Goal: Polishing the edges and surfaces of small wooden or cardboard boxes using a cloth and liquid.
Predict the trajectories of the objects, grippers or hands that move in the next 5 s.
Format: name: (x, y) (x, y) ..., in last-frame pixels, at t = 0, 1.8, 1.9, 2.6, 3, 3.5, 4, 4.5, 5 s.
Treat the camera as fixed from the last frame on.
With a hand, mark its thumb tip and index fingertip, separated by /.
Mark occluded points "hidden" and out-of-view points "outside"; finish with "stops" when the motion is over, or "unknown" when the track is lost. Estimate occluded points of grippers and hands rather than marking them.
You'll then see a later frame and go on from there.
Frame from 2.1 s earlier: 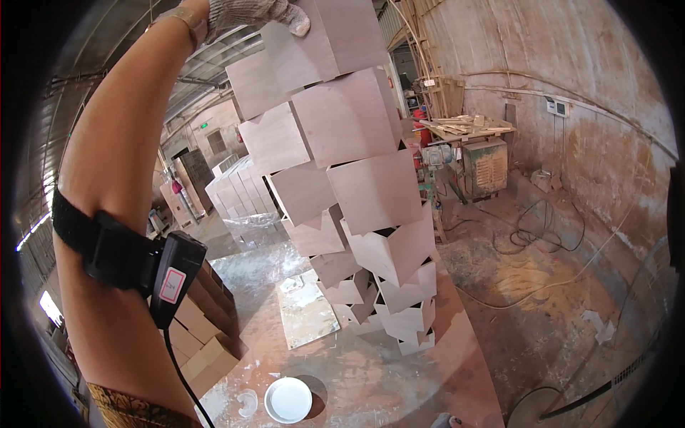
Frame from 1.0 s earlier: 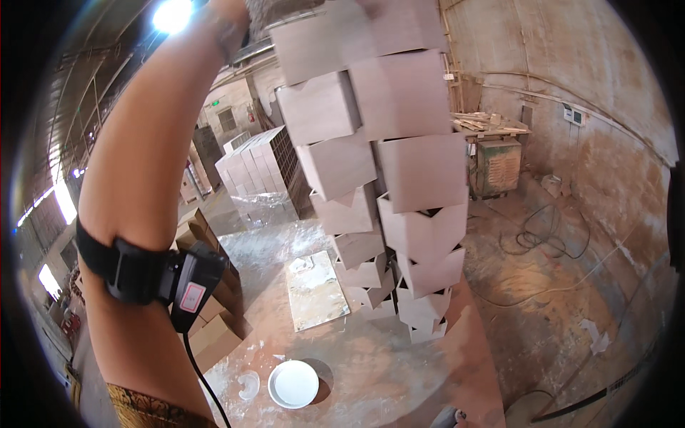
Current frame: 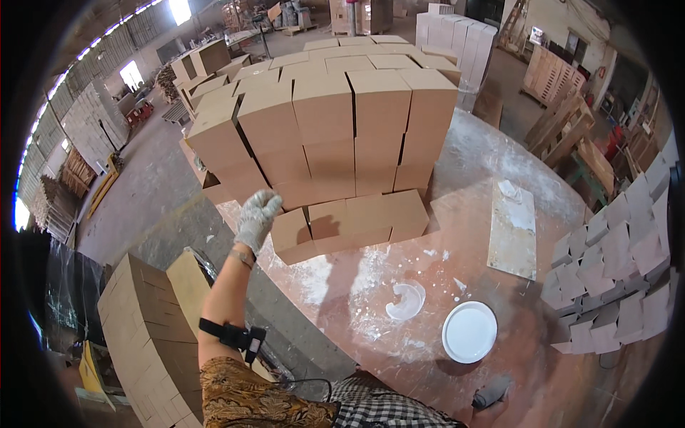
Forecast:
brown wooden box: (292, 236) (396, 341) (396, 341) (420, 350) (431, 367) (435, 366) (428, 366) (419, 357) (413, 368)
gray polishing cloth with pink core: (490, 394) (478, 367) (477, 367) (491, 378) (503, 404) (507, 401) outside outside (493, 419)
left hand: (277, 202)/(274, 196) (401, 336)/(409, 321) (402, 336)/(409, 321) (438, 361)/(446, 334) (452, 379)/(460, 351) (447, 379)/(455, 350) (443, 377)/(451, 348) (425, 359)/(434, 330) (433, 364)/(443, 337)
right hand: (512, 386)/(500, 387) (486, 358)/(483, 350) (483, 358)/(483, 350) (486, 375)/(498, 365) (502, 399)/(510, 388) (514, 388)/(519, 375) outside outside (495, 424)/(501, 414)

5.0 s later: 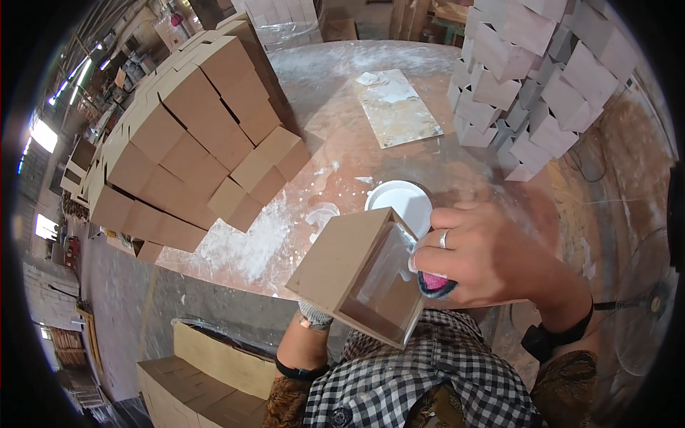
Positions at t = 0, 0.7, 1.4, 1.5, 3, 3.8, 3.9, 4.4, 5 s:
brown wooden box: (356, 276) (353, 253) (354, 250) (356, 250) (369, 267) (373, 261) (381, 259) (392, 269) (406, 291)
gray polishing cloth with pink core: (431, 278) (448, 267) (404, 314) (407, 311) (439, 309) (443, 300) (435, 329) (465, 271) (479, 280)
left hand: (351, 259)/(347, 228) (319, 243)/(333, 222) (342, 250)/(347, 223) (343, 251)/(348, 224) (366, 250)/(375, 222) (361, 247)/(369, 219) (359, 246)/(367, 218) (378, 252)/(387, 228) (398, 294)/(392, 273)
right hand: (443, 283)/(435, 266) (433, 276)/(425, 259) (406, 301)/(403, 284) (407, 305)/(403, 288) (458, 310)/(454, 305) (461, 305)/(456, 300) (457, 324)/(444, 317) (477, 279)/(468, 267) (471, 268)/(464, 266)

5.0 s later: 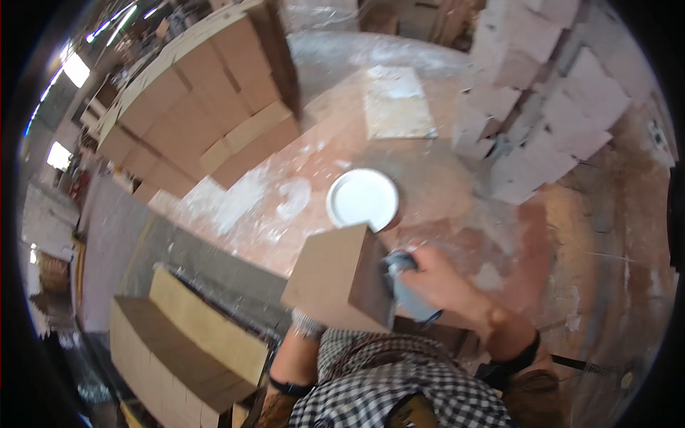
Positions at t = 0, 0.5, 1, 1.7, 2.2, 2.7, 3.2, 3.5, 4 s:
brown wooden box: (339, 278) (334, 267) (325, 273) hidden hidden hidden hidden hidden hidden
gray polishing cloth with pink core: (408, 286) (392, 266) (355, 329) (308, 323) (304, 313) (282, 390) (286, 288) (331, 330) (328, 312)
left hand: (328, 277)/(332, 256) (313, 273)/(313, 253) (329, 277)/(330, 253) unknown
right hand: (401, 270)/(395, 265) (379, 241)/(372, 234) (350, 335)/(326, 317) (304, 300)/(305, 274) (306, 327)/(284, 315) (305, 396)/(272, 385) (294, 287)/(274, 278) (344, 323)/(334, 319) (345, 314)/(325, 303)

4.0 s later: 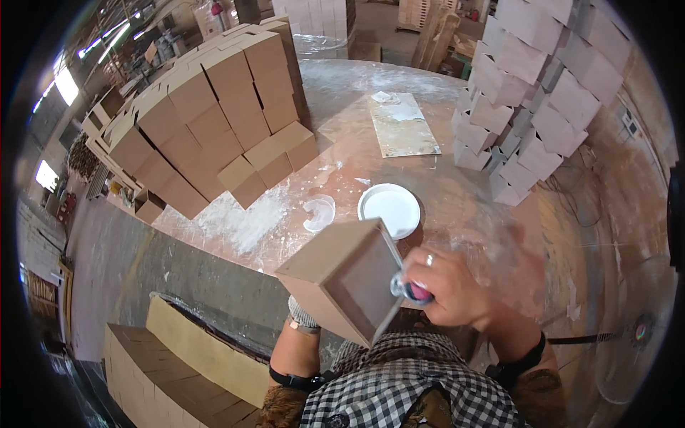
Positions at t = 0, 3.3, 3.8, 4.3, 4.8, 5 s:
brown wooden box: hidden hidden (392, 296) (376, 282) (388, 304) (383, 293)
gray polishing cloth with pink core: (410, 289) (426, 267) (445, 289) (443, 282) (432, 266) (428, 239)
right hand: (424, 289)/(409, 279) (420, 254)/(419, 238) (458, 297)/(449, 284) (450, 284)/(441, 275) (424, 258)/(418, 251) (421, 230)/(417, 226)

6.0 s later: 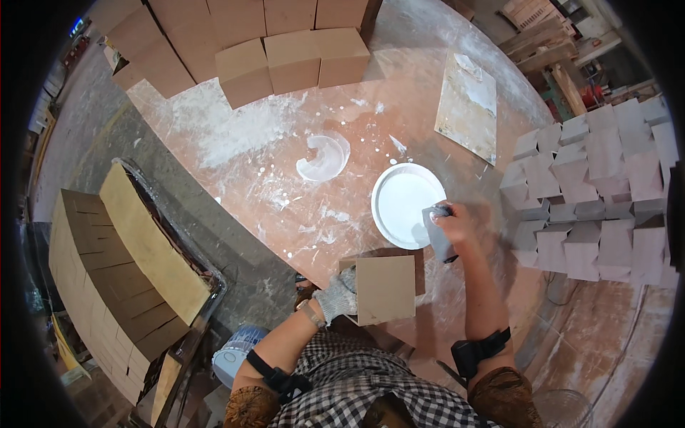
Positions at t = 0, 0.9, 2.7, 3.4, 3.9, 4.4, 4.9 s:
brown wooden box: (380, 288) (387, 289) (394, 292) (405, 293) (412, 294) (397, 292) (383, 291)
gray polishing cloth with pink core: (440, 231) (458, 270) (416, 319) (430, 278) (424, 328) (444, 322) (423, 322)
left hand: (377, 302)/(386, 274) (390, 304)/(394, 272) (400, 303)/(402, 273) (417, 299)/(420, 276) (425, 304)/(430, 275) (403, 303)/(408, 273) (383, 304)/(386, 276)
right hand: (432, 218)/(430, 212) (460, 263)/(459, 250) (422, 322)/(422, 311) (437, 291)/(437, 282) (431, 335)/(426, 326) (442, 328)/(445, 322) (425, 329)/(427, 318)

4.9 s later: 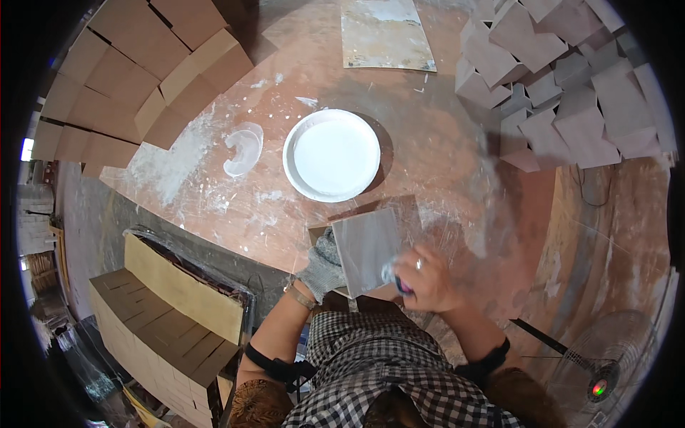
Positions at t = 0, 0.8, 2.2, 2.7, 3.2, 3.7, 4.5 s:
brown wooden box: (359, 253) (361, 248) (365, 241) (353, 263) (353, 269) (361, 283) (368, 251)
gray polishing cloth with pink core: (396, 277) (377, 292) (450, 276) (449, 263) (396, 248) (474, 252) (399, 261)
left hand: (361, 266)/(357, 235) (364, 261)/(362, 231) (371, 262)/(367, 229) (360, 287)/(361, 253) (373, 287)/(381, 263) (365, 294)/(368, 266) (376, 258)/(374, 238)
right hand: (403, 285)/(397, 271) (389, 286)/(383, 279) (446, 277)/(450, 264) (447, 255)/(453, 245) (398, 247)/(399, 240) (493, 229)/(484, 219) (412, 258)/(410, 247)

